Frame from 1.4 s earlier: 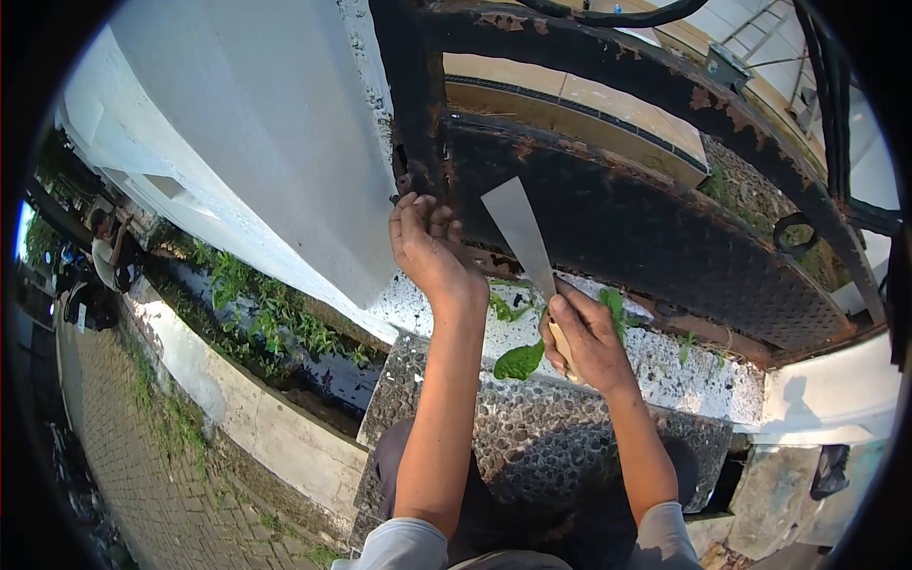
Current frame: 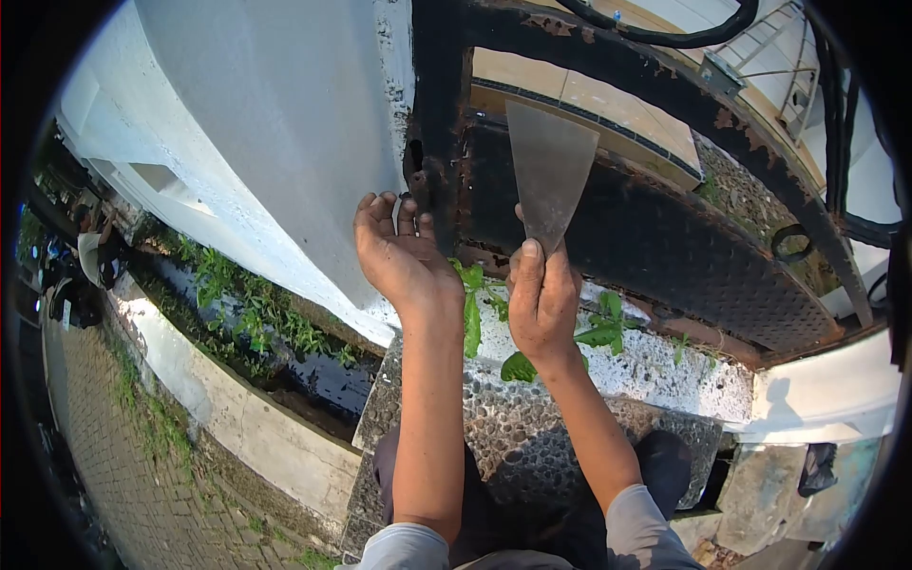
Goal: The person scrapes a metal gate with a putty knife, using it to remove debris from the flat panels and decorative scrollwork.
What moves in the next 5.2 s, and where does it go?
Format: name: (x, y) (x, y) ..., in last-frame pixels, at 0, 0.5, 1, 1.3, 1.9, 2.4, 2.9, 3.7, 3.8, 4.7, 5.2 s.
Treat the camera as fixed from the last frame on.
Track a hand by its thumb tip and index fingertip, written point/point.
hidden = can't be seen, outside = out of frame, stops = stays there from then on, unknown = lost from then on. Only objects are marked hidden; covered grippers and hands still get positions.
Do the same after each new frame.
metal putty knife: (547, 207) (532, 218) (503, 223) (499, 235) (501, 228) (536, 194) (509, 201) (505, 230) (510, 248) (532, 294) (567, 319)
left hand: (364, 208)/(373, 198) (351, 207)/(365, 194) (353, 205)/(362, 192) (355, 204)/(362, 191) (348, 207)/(362, 194) (350, 208)/(360, 197) (347, 209)/(356, 198) (343, 211)/(354, 198) (340, 210)/(349, 198) (346, 208)/(353, 194) (464, 181)/(458, 163)
right hand: (523, 243)/(516, 231) (521, 254)/(512, 226) (505, 254)/(500, 238) (506, 265)/(500, 253) (507, 263)/(500, 261) (518, 227)/(507, 233) (512, 240)/(508, 245) (508, 263)/(514, 272) (515, 284)/(520, 298) (532, 324)/(542, 342) (561, 347)/(562, 358)

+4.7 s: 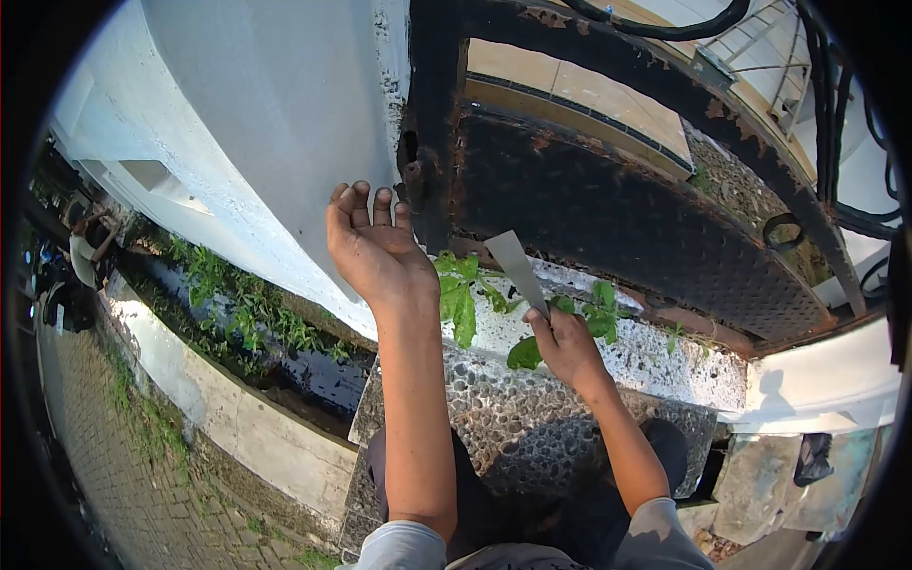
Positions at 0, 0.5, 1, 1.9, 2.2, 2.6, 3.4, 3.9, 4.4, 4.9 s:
metal putty knife: (526, 284) (562, 307) (555, 293) (488, 228) (498, 232) (508, 307) (599, 339) (630, 356) (647, 357) (644, 359)
left hand: (341, 198)/(349, 185) (459, 169)/(453, 152) (355, 187)/(359, 167) (347, 187)/(353, 176) (344, 188)/(350, 175) (359, 177)/(369, 162) (609, 200)/(612, 149) (633, 217)/(614, 135) (635, 212)/(610, 135) (644, 217)/(615, 147)
right hand: (526, 313)/(536, 331) (556, 335)/(557, 346) (553, 327)/(550, 322) (486, 257)/(485, 255) (492, 266)/(488, 267) (513, 338)/(505, 342) (605, 371)/(604, 355) (630, 375)/(631, 357) (641, 377)/(646, 359) (637, 375)/(643, 358)

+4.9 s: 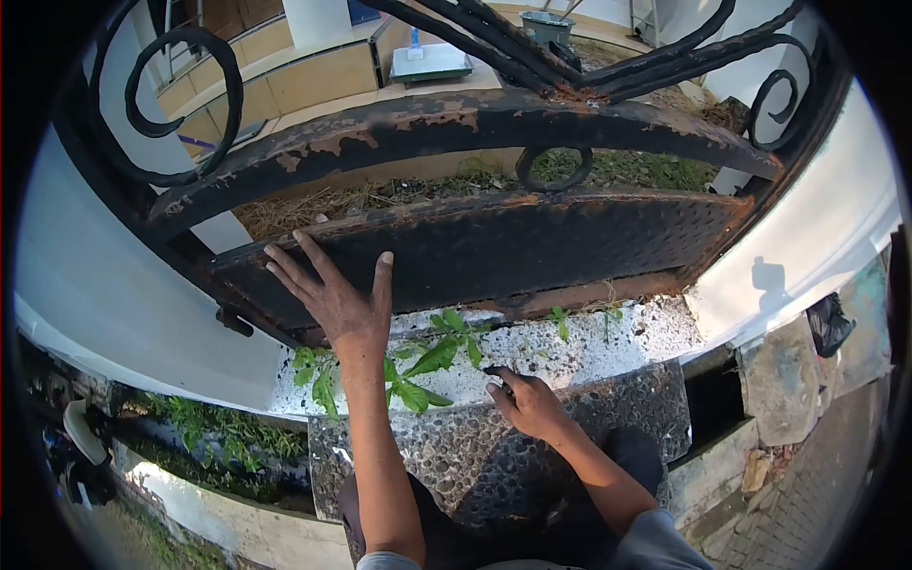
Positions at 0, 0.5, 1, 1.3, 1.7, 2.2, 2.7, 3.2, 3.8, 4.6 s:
metal putty knife: (493, 372) (482, 365) (553, 268) (565, 229) (552, 203) (546, 199) (550, 196) (521, 195) (545, 196) (544, 197)
left hand: (381, 259)/(295, 233) (336, 276)/(265, 246) unknown
right hand: (491, 391)/(492, 372) (479, 386)/(481, 367) (554, 310)/(552, 298) (579, 257)/(584, 246) (572, 218)/(588, 210) (565, 209)/(577, 193) (566, 211)/(579, 193) (543, 206)/(554, 187) (560, 211)/(575, 192) (560, 211)/(574, 195)

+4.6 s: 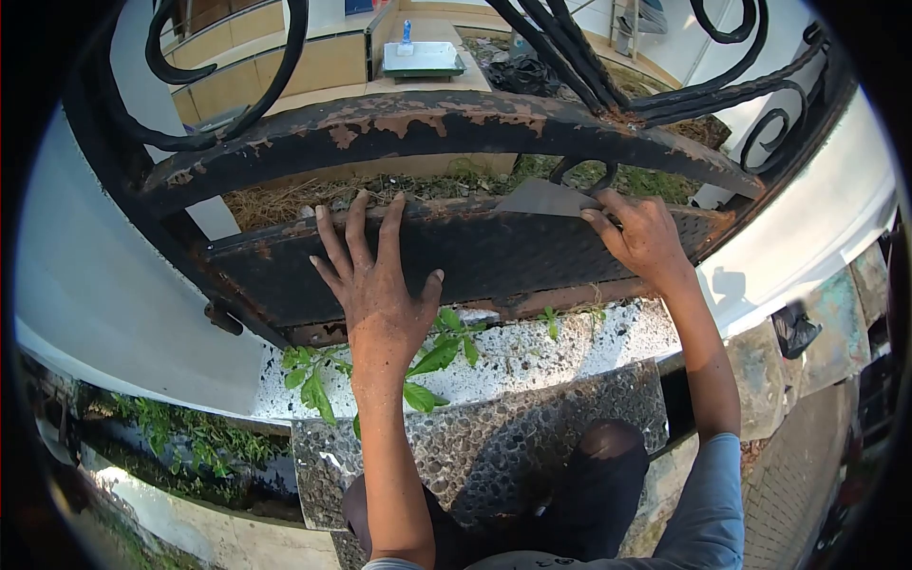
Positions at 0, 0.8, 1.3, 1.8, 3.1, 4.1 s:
metal putty knife: (570, 204) (620, 253) (607, 224) (582, 249) (490, 248) (414, 244)
left hand: (424, 281)/(399, 202) (426, 277)/(400, 196) (424, 277)/(398, 202) (420, 280)/(398, 204) (403, 280)/(381, 208) (269, 291)/(247, 259)
right hand: (585, 218)/(596, 204) (625, 270)/(633, 268) (603, 250)/(610, 223) (573, 264)/(566, 263) (482, 263)/(488, 260) (392, 267)/(408, 259)

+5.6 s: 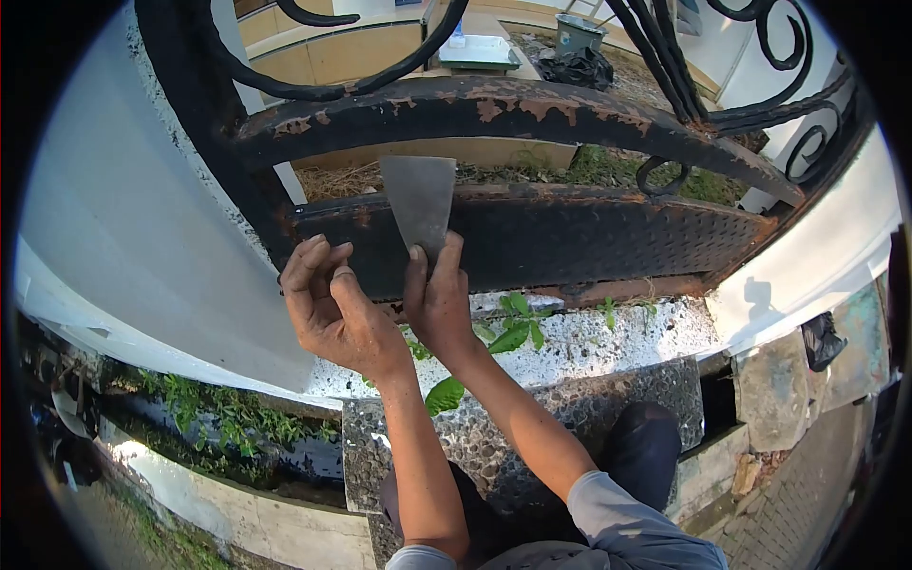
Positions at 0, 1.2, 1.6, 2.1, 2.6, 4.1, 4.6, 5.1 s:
metal putty knife: (425, 228) (508, 222) (572, 233) (516, 233) (394, 233) (560, 212) (564, 188) (561, 186)
left hand: (336, 271)/(325, 243) (352, 255)/(324, 224) (331, 264)/(308, 235) (326, 262)/(309, 233) (288, 281)/(271, 255) (279, 289)/(267, 260) (387, 254)/(293, 227) (400, 253)/(305, 221)
right hand: (413, 251)/(425, 239) (488, 246)/(487, 251) (525, 235)/(520, 235) (499, 250)/(503, 252) (393, 254)/(409, 246) (562, 229)/(573, 225) (561, 205)/(586, 191) (564, 207)/(581, 180)

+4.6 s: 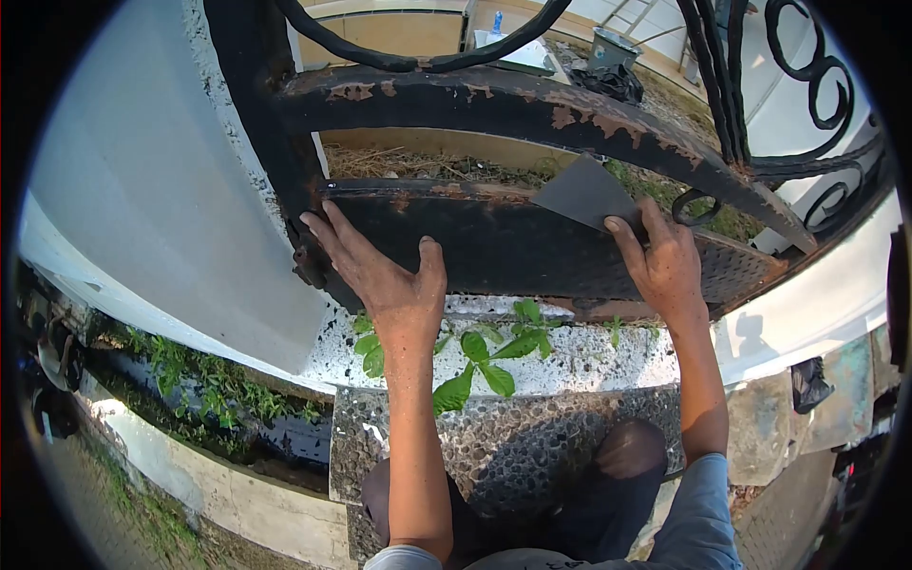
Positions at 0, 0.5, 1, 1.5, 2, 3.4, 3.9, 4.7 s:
metal putty knife: (608, 207) (604, 204) (584, 213) (603, 201) (576, 197) (559, 192) (587, 195) (554, 187)
left hand: (421, 245)/(325, 201) (433, 246)/(337, 197) (429, 252)/(339, 198) (425, 254)/(337, 200) (421, 258)/(338, 200) (403, 255)/(337, 204) stops
right hand: (604, 223)/(628, 212) (605, 225)/(624, 200) (591, 230)/(607, 200) (597, 222)/(618, 193) (575, 222)/(597, 189) (563, 217)/(589, 189) (584, 218)/(610, 201) (560, 203)/(582, 183)

